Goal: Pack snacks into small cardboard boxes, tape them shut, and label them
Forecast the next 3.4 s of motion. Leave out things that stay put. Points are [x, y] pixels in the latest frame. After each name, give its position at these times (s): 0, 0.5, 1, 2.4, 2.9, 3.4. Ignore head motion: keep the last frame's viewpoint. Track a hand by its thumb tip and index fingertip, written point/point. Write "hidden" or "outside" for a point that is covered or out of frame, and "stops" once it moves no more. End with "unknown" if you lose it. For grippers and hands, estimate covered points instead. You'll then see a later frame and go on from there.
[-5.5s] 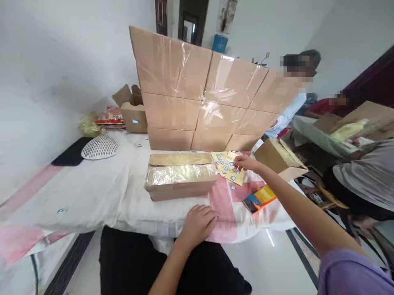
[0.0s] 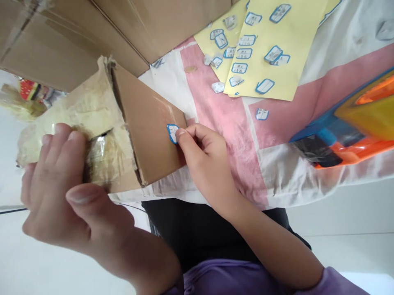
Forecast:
right hand: [180, 130]/[188, 152] [177, 130]/[190, 152] [174, 132]/[177, 140] [185, 152]/[179, 153] [190, 154]/[176, 147] [195, 149]/[180, 152]

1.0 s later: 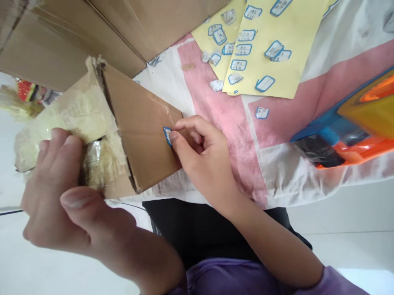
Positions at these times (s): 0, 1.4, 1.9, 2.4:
right hand: [171, 134]/[174, 142] [183, 154]/[176, 155] [188, 156]/[173, 149] [193, 151]/[177, 155]

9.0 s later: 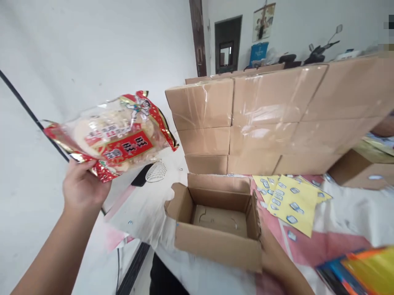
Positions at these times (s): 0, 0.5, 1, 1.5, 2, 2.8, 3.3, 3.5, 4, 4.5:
small brown cardboard box: hidden [225, 222] [221, 222] [222, 224] [221, 223] [225, 229] [224, 231] [222, 231] [220, 226] [221, 225]
red and clear snack bag: [114, 137] [230, 210] [230, 216] [225, 219] [227, 227] [227, 227] hidden hidden hidden hidden
orange and blue tape dispenser with yellow tape: [360, 275] [360, 275] [360, 275] [360, 275] [360, 275] [360, 275] [360, 275] [360, 275] outside [364, 282]
left hand: [105, 157]/[99, 139] [205, 209]/[202, 212] [219, 225]/[219, 201] [244, 227]/[253, 214] [199, 221]/[204, 210] [191, 214]/[190, 198] [236, 241]/[235, 214] [244, 245]/[239, 215] [238, 241]/[239, 217] [236, 239]/[236, 217]

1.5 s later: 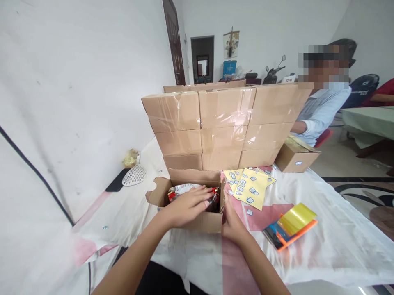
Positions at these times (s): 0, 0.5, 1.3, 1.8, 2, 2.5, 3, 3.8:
orange and blue tape dispenser with yellow tape: [291, 226] [291, 226] [291, 226] [291, 226] [291, 226] [300, 231] [290, 231] [285, 226]
left hand: [209, 202]/[217, 194] [174, 207]/[179, 199] [168, 202]/[167, 190] [204, 215]/[204, 196] [211, 218]/[207, 197] [207, 217]/[207, 199] [205, 216]/[205, 200] [209, 216]/[208, 196]
right hand: [209, 221]/[220, 188] [212, 223]/[218, 190] [220, 207]/[216, 184] [214, 200]/[207, 195] [221, 205]/[214, 194] [314, 241]/[317, 241] [297, 224]/[300, 226] [288, 222]/[288, 215]

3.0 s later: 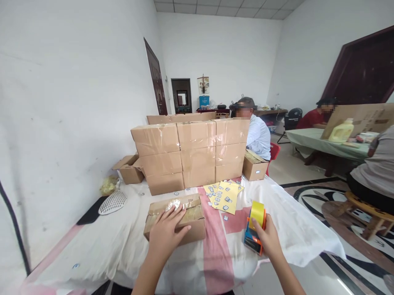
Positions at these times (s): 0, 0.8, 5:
orange and blue tape dispenser with yellow tape: [255, 226] [252, 224] [292, 264]
right hand: [255, 216]/[259, 219] [249, 216]/[251, 212] [298, 244]/[286, 254]

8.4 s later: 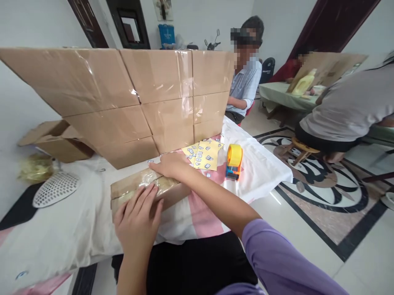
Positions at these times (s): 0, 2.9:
strip of clear tape: [150, 176] [141, 180]
left hand: [160, 199]/[157, 186] [131, 200]/[135, 196]
right hand: [146, 165]/[162, 166] [185, 184]/[183, 188]

